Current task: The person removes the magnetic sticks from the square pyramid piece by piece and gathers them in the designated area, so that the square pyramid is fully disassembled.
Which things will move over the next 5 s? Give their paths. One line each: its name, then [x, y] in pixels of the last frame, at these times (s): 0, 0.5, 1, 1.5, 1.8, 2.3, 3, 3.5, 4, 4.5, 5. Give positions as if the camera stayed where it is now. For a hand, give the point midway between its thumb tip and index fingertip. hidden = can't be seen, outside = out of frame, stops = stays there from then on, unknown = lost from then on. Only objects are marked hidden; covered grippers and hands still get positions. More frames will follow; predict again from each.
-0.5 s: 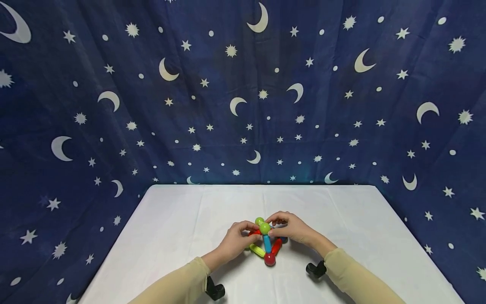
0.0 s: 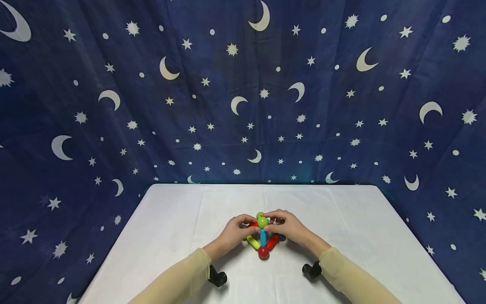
red magnetic stick: [254, 225] [253, 222] [253, 222] [253, 222] [253, 221] [253, 221] [247, 217] [241, 219] [240, 218] [246, 210] [246, 209]
left hand: [260, 227] [260, 224] [260, 223] [260, 223] [260, 223] [259, 223] [251, 218] [242, 217] [245, 228] [245, 221] [260, 229]

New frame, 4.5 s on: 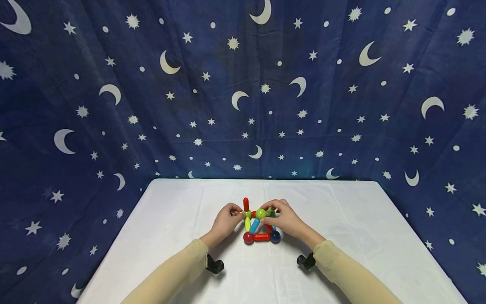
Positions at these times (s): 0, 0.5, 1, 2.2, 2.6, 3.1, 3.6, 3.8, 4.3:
lime green magnetic stick: [268, 213] hidden hidden [266, 210] [266, 209] [267, 209] [262, 222] [259, 227] [258, 225]
red magnetic stick: [246, 204] [247, 203] [250, 199] [249, 198] [249, 197] [250, 196] [265, 198] [272, 203] [271, 202]
left hand: [246, 215] [260, 223] [259, 218] [256, 216] [250, 216] [241, 225] [240, 212] [242, 208] [251, 217]

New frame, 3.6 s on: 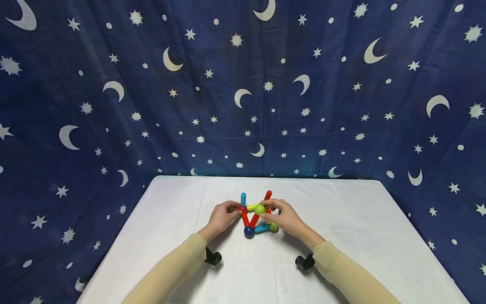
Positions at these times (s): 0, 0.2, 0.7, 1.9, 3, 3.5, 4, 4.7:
green magnetic ball: [260, 209] [255, 211] [254, 208] [257, 208] [270, 209] [284, 215] [289, 220] [291, 221]
lime green magnetic stick: [264, 219] [261, 224] [260, 223] [262, 223] [268, 222] [277, 224] stops
left hand: [242, 210] [244, 206] [253, 214] [252, 214] [253, 219] [279, 223] [284, 224] [288, 226]
right hand: [261, 211] [258, 212] [256, 210] [258, 210] [271, 211] [285, 218] [291, 224] [294, 223]

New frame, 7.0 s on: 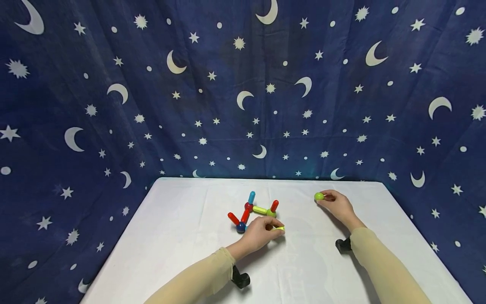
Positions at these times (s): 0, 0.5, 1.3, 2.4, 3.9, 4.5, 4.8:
left hand: [286, 231] [287, 231] [287, 229] [284, 231] [273, 234] stops
right hand: [322, 197] [321, 196] [321, 195] [323, 196] [283, 228] stops

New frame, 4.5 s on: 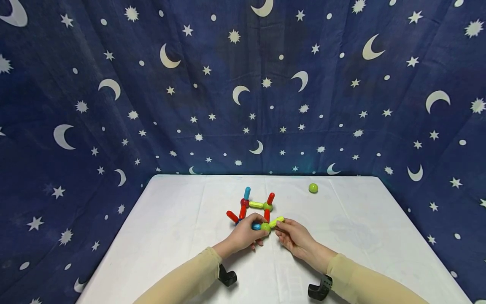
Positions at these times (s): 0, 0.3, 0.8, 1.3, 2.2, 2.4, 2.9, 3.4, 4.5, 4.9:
lime green magnetic stick: [276, 222] [277, 222] [277, 222] [287, 215] [304, 207] stops
red magnetic stick: [270, 198] [270, 198] [270, 199] [270, 199] [270, 199] [270, 199] [270, 199] [271, 199] [273, 205] [271, 210]
left hand: [270, 230] [270, 230] [269, 230] [269, 230] [269, 230] [269, 230] [269, 230] [269, 230] [265, 236] [254, 237]
right hand: [279, 223] [279, 223] [280, 222] [291, 213] [308, 206] [307, 206] [306, 205] [306, 204] [275, 204] [271, 211]

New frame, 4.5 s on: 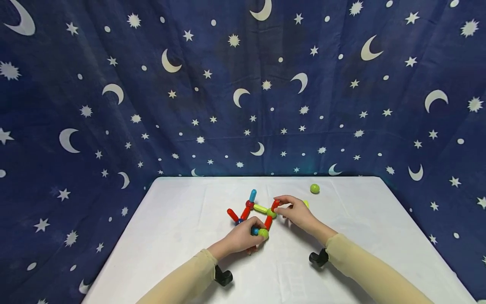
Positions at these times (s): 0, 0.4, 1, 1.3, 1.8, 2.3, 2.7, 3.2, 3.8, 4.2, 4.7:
magnetic stick-and-ball frame: [256, 219] [249, 219] [244, 211] stops
red magnetic stick: [275, 206] [273, 211] [264, 218] [266, 215] [267, 214] [268, 213] [272, 213] [314, 202] [315, 207] stops
left hand: [267, 237] [257, 238] [256, 221] [261, 222] stops
right hand: [277, 205] [273, 211] [264, 219] [268, 214] [270, 213] [270, 213] [275, 211] [317, 200] [317, 205] stops

